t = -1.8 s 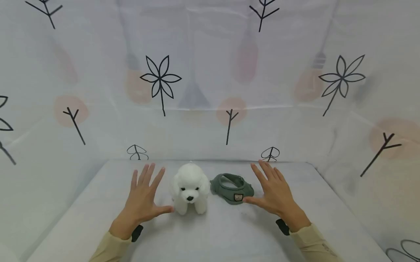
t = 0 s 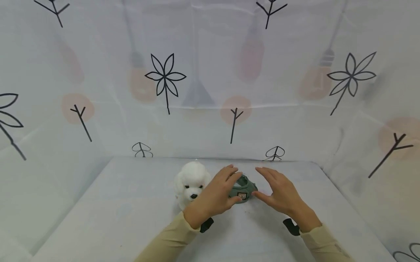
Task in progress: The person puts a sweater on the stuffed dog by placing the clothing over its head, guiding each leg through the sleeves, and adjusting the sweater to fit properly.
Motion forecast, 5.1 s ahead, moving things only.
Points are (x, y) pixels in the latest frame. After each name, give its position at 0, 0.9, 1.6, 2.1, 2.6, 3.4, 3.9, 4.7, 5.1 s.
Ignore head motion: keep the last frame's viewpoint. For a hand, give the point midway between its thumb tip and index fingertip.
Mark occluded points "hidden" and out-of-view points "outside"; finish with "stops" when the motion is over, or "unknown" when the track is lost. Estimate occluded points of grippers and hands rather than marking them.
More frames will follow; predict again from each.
small green sweater with patch: (241, 188) (239, 188) (236, 189) (242, 192) (250, 191) (233, 169) (200, 159) (192, 175) (192, 177)
left hand: (248, 187) (243, 186) (239, 191) (242, 190) (251, 191) (234, 168) (198, 156) (189, 176) (190, 186)
right hand: (261, 182) (252, 186) (248, 190) (256, 191) (265, 192) (250, 170) (219, 157) (207, 174) (207, 182)

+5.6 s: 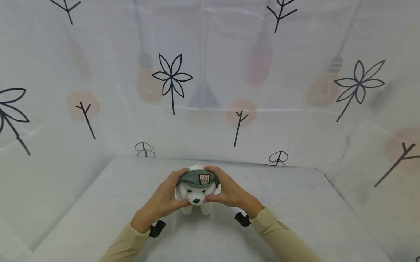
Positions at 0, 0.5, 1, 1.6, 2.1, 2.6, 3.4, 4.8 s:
white stuffed dog: (197, 194) (209, 191) (222, 189) (223, 181) (223, 189) (224, 180) (225, 187) (224, 187)
small green sweater with patch: (198, 178) (208, 176) (221, 175) (221, 186) (220, 181) (221, 185) (222, 194) (233, 195)
left hand: (195, 188) (207, 184) (219, 183) (216, 190) (217, 186) (216, 190) (222, 196) (220, 196)
right hand: (209, 185) (219, 181) (232, 181) (236, 188) (236, 184) (236, 188) (234, 195) (234, 200)

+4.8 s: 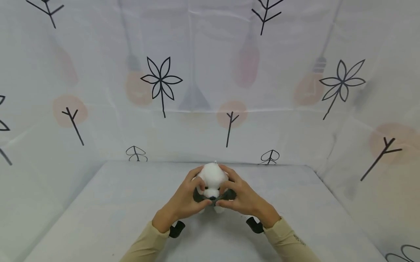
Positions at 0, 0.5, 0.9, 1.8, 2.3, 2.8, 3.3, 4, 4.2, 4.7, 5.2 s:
white stuffed dog: (212, 187) (211, 188) (212, 185) (210, 175) (209, 179) (206, 179) (209, 179) stops
small green sweater with patch: (225, 195) (211, 204) (212, 199) (211, 184) (208, 178) (207, 174) (212, 175) stops
left hand: (212, 197) (212, 186) (211, 181) (209, 184) (203, 182) (200, 184) (205, 183) (202, 180) (203, 179) (205, 179) (207, 180)
right hand: (226, 200) (224, 185) (226, 181) (224, 182) (221, 188) (216, 193) (213, 198) stops

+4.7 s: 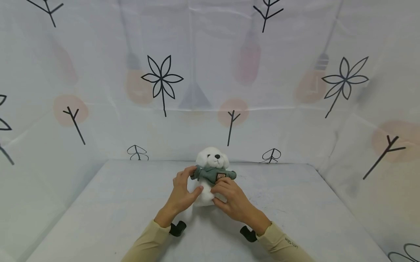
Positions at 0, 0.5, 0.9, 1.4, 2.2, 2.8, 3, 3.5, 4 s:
white stuffed dog: (210, 178) (211, 179) (213, 177) (218, 177) (220, 177) (214, 203) (213, 208) stops
small green sweater with patch: (214, 174) (214, 175) (215, 178) (218, 179) (216, 187) (211, 188) (213, 189) (213, 192) (214, 192)
left hand: (206, 178) (208, 179) (214, 185) (213, 185) (216, 188) (213, 185) (215, 185) (215, 188) (215, 189)

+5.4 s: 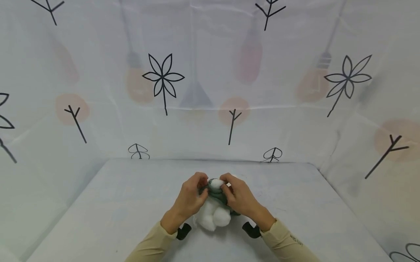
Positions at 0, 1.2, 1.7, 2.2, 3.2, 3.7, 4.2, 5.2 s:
white stuffed dog: (215, 207) (216, 206) (212, 201) (210, 194) (216, 197) (216, 197) (217, 202) (219, 209)
small green sweater with patch: (216, 195) (216, 198) (214, 192) (208, 186) (210, 184) (213, 181) (217, 185) (218, 193)
left hand: (213, 185) (216, 188) (210, 183) (202, 181) (218, 190) (218, 191) (219, 191) (221, 186)
right hand: (225, 186) (222, 186) (219, 190) (220, 195) (225, 187) (227, 179) (225, 183) (226, 190)

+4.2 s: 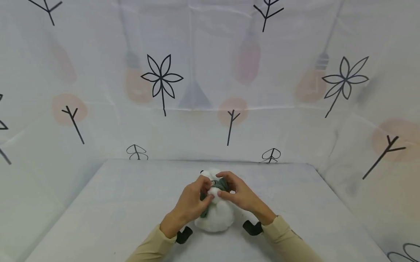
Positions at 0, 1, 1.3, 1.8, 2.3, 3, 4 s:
white stuffed dog: (215, 202) (218, 210) (216, 215) (216, 212) (217, 211) (217, 210) (216, 207)
small green sweater with patch: (216, 186) (216, 194) stops
right hand: (224, 184) (224, 191) (225, 193) (224, 192) (225, 190) (226, 192) (229, 184)

